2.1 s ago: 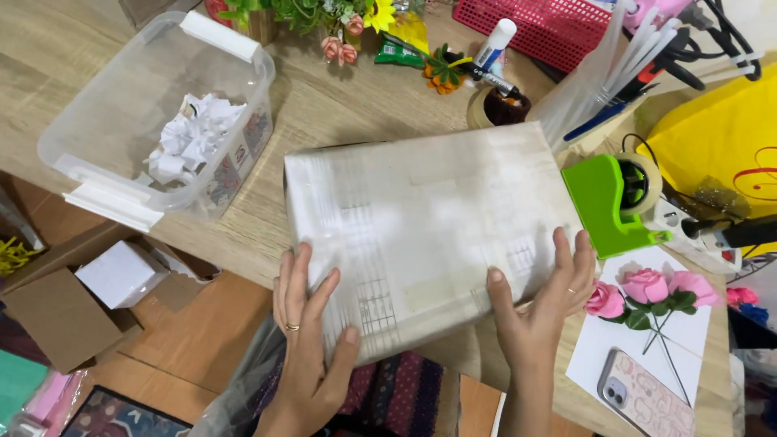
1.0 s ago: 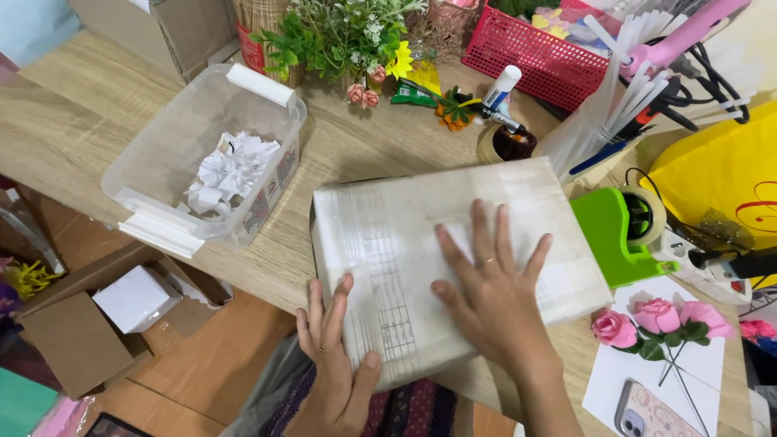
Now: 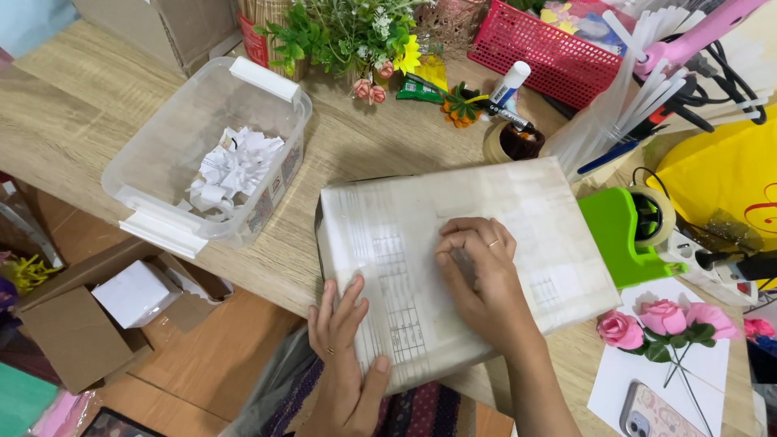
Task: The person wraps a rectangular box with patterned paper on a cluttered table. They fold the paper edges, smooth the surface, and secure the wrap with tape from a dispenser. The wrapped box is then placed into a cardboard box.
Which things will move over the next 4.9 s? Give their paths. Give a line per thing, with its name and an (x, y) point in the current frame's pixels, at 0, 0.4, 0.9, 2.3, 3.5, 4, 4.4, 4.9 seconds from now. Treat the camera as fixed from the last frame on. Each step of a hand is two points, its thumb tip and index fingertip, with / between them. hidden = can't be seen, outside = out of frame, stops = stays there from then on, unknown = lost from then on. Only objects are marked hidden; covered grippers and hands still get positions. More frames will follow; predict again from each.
box wrapped in white paper: (464, 267) (462, 265) (461, 265) (462, 266) (458, 278) (453, 283) (469, 317) (504, 403)
left hand: (381, 356)/(368, 298) (382, 356)/(369, 300) (382, 357)/(371, 304) (381, 358)/(372, 307) (300, 415)/(306, 409) (319, 398)/(327, 349) (314, 411)/(339, 348) (291, 431)/(279, 342)
right hand: (442, 256)/(440, 259) (428, 259)/(425, 263) (429, 252)/(428, 257) (425, 252)/(424, 255) unknown

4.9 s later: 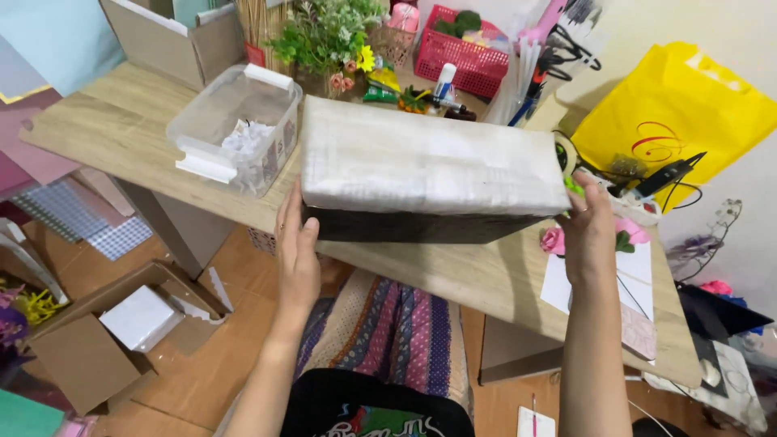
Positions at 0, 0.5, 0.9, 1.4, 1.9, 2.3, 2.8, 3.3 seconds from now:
box wrapped in white paper: (431, 172) (432, 168) (458, 159) (71, 233) outside outside outside outside
left hand: (311, 221)/(299, 180) (343, 217)/(309, 184) (319, 230)/(311, 198) outside outside outside outside outside
right hand: (597, 189)/(578, 173) (538, 216)/(509, 207) (562, 218)/(546, 194) (416, 142)/(348, 133) (133, 138)/(101, 140) (2, 189)/(43, 188) (144, 238)/(159, 248) (83, 249)/(99, 236)

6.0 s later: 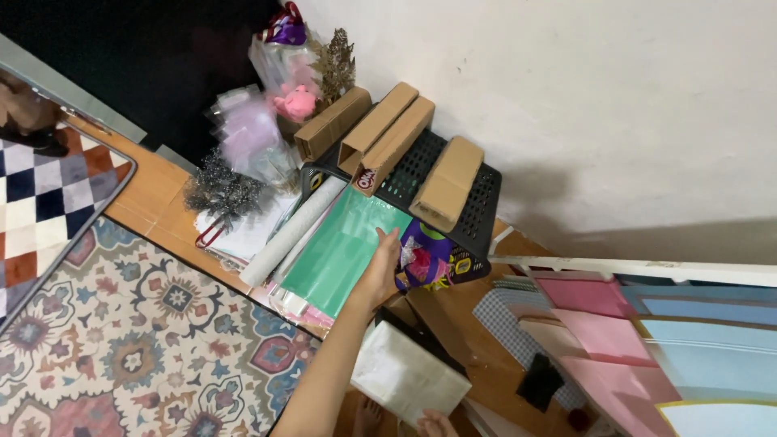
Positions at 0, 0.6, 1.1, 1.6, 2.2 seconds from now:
box wrapped in white paper: (410, 370) (363, 350) stops
brown cardboard sleeve with white end: (378, 125) (378, 125) (363, 131) (332, 223) (252, 236)
left hand: (396, 227)/(376, 230) (164, 235)/(180, 235) (113, 221)/(135, 216) (172, 105)/(165, 85) unknown
right hand: (431, 416)/(423, 413) (329, 183)/(333, 175) (341, 136)/(342, 130) (356, 301)/(347, 330) (201, 309)/(234, 279)

